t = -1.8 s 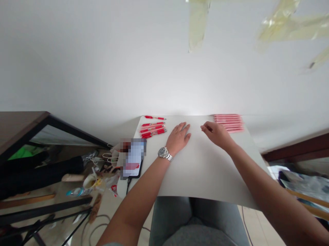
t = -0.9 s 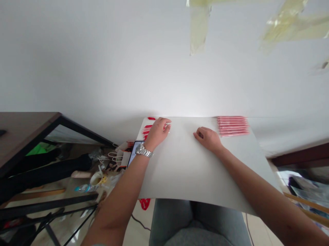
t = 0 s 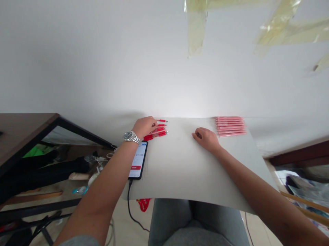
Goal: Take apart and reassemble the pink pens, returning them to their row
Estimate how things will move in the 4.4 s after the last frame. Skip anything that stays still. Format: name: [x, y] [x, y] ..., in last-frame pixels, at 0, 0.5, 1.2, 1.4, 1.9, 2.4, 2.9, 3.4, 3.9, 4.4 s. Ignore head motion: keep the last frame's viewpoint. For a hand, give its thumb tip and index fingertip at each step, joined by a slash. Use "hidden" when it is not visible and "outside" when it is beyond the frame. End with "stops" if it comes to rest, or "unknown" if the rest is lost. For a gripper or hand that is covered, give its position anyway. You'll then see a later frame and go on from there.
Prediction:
pink pen barrel: hidden [164, 121] [193, 127] [192, 126] [194, 125] [196, 128] stops
left hand: [157, 127]/[156, 129] [166, 124]/[162, 124] [192, 122]/[190, 125] [192, 123]/[190, 125] [187, 121]/[188, 121] [190, 122]/[193, 121] [189, 122]/[194, 124] stops
right hand: [194, 134]/[198, 138] [194, 134]/[198, 138] [198, 129]/[200, 136] [199, 129]/[199, 136] [198, 131]/[198, 134] [198, 131]/[196, 133] [198, 131]/[197, 135] [198, 131]/[198, 134] [197, 131]/[198, 132] [200, 129]/[197, 130]

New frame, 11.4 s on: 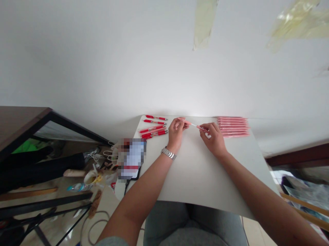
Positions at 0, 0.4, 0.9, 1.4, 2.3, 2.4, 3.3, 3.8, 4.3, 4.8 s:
pink pen tip section: [184, 121] [181, 121] [181, 120] [181, 121] [181, 123] [180, 121] [183, 127] [183, 128] hidden hidden
left hand: [184, 119]/[185, 120] [182, 119]/[183, 120] [179, 118]/[180, 119] [179, 118]/[179, 119] [183, 121]/[183, 123] [182, 122]/[183, 122] [183, 129]/[185, 124] [183, 130]/[185, 132] [183, 130]/[184, 132] [183, 127]/[184, 124]

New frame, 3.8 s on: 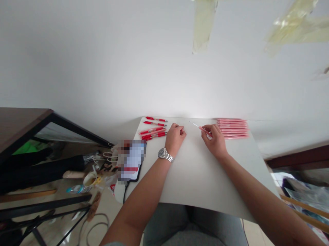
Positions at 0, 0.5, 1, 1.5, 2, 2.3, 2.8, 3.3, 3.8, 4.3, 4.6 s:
left hand: [183, 132]/[185, 133] [183, 132]/[184, 134] [183, 129]/[185, 125] [187, 125]/[186, 121] [190, 126]/[189, 124] [189, 125]/[189, 125] [185, 123]/[184, 123] [183, 122]/[181, 123] [181, 126]/[181, 123] [180, 128]/[181, 127] [180, 128]/[181, 129]

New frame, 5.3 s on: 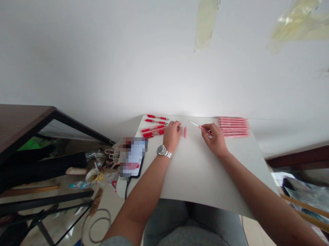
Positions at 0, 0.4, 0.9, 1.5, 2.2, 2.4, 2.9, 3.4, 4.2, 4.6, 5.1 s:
left hand: [179, 128]/[182, 126] [180, 127]/[182, 125] [185, 124]/[186, 123] [189, 127]/[190, 128] [187, 168]/[188, 166] [189, 171]/[191, 165] [199, 175]/[199, 167] [207, 175]/[206, 170] [208, 168]/[205, 167] [181, 139]/[181, 141] [181, 129]/[179, 131]

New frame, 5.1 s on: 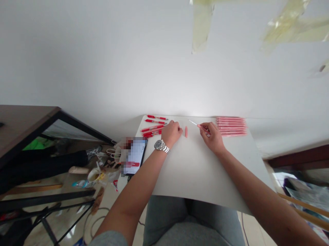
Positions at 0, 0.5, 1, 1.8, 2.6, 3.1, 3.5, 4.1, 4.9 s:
pink pen barrel: [203, 128] [203, 128] [202, 129] [202, 129] [201, 129] [201, 129] [201, 129] [199, 132] [192, 125]
white ink refill: [194, 124] [195, 123] [193, 124] [181, 120] [178, 129] [178, 133] [179, 135] hidden hidden
left hand: [180, 129]/[178, 130] [179, 124]/[179, 127] [191, 126]/[190, 125] [177, 118]/[177, 120] [180, 127]/[179, 124] [180, 128]/[179, 127] [180, 124]/[180, 125] [193, 132]/[194, 130] [185, 125]/[185, 123]

